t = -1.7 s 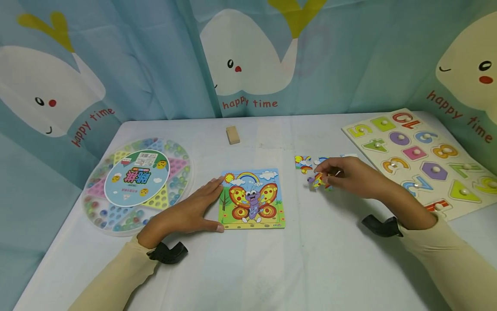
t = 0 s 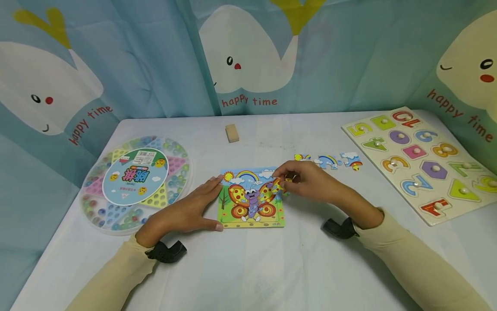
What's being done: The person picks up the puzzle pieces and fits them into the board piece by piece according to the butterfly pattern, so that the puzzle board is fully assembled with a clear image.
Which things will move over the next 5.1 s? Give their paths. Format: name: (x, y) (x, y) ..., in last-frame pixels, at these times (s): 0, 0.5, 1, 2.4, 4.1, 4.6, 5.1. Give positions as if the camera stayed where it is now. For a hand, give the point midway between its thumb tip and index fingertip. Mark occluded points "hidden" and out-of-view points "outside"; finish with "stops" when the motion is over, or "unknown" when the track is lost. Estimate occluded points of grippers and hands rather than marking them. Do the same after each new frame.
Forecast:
butterfly wing puzzle piece: (274, 187) (266, 190) (266, 192) (266, 193) stops
right hand: (288, 183) (279, 185) (276, 187) (272, 191) (272, 182) (286, 170) (302, 158)

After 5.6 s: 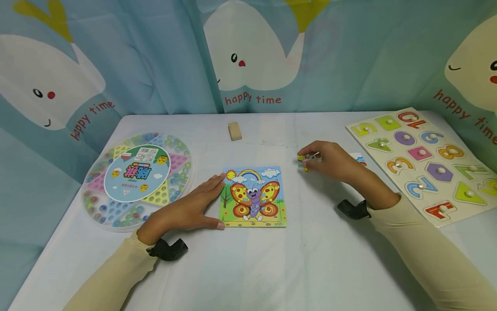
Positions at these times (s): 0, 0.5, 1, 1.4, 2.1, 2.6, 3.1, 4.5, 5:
sun puzzle piece: (305, 162) (304, 161) (303, 159) (303, 160) (303, 164) (306, 165) (310, 161) (275, 164) (259, 169)
right hand: (311, 159) (311, 159) (309, 162) (309, 162) (309, 161) (311, 161) (313, 155) (281, 155) (262, 160)

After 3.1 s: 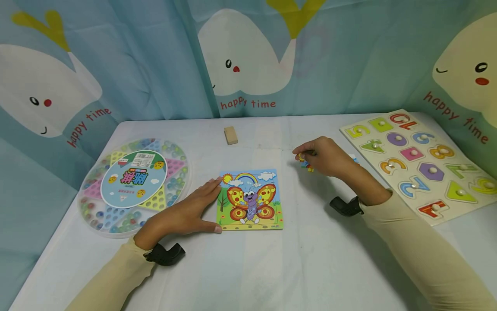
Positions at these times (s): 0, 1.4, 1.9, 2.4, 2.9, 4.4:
sun puzzle piece: (304, 162) (270, 167) (254, 172) (238, 176) (229, 179) (228, 181)
right hand: (307, 157) (276, 157) (258, 163) (242, 169) (234, 173) (236, 178)

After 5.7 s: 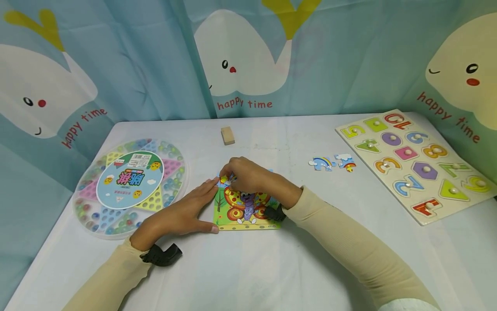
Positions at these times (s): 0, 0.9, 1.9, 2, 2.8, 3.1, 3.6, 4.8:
right hand: (234, 183) (237, 179) (279, 163) (284, 163) (323, 155) (329, 155) (328, 158) (326, 163)

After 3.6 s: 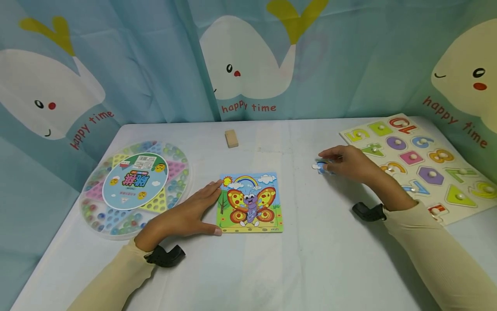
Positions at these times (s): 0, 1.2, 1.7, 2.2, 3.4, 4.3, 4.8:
rainbow puzzle piece: (322, 167) (322, 167) (322, 167) (321, 169) (293, 163) (259, 169) (250, 179)
right hand: (332, 161) (330, 166) (331, 166) (331, 166) (301, 158) (268, 163) (257, 173)

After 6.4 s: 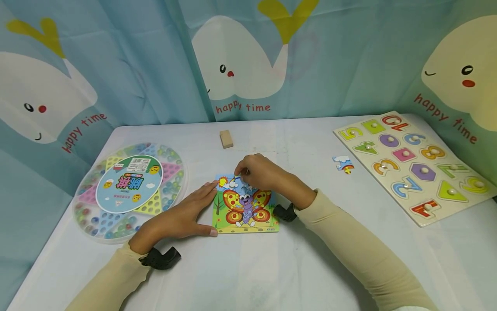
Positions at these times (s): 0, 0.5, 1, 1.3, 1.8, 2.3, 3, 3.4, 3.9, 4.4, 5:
right hand: (248, 178) (249, 177) (255, 172) (267, 169) (288, 162) (311, 156) (349, 152) (351, 157) (347, 162) stops

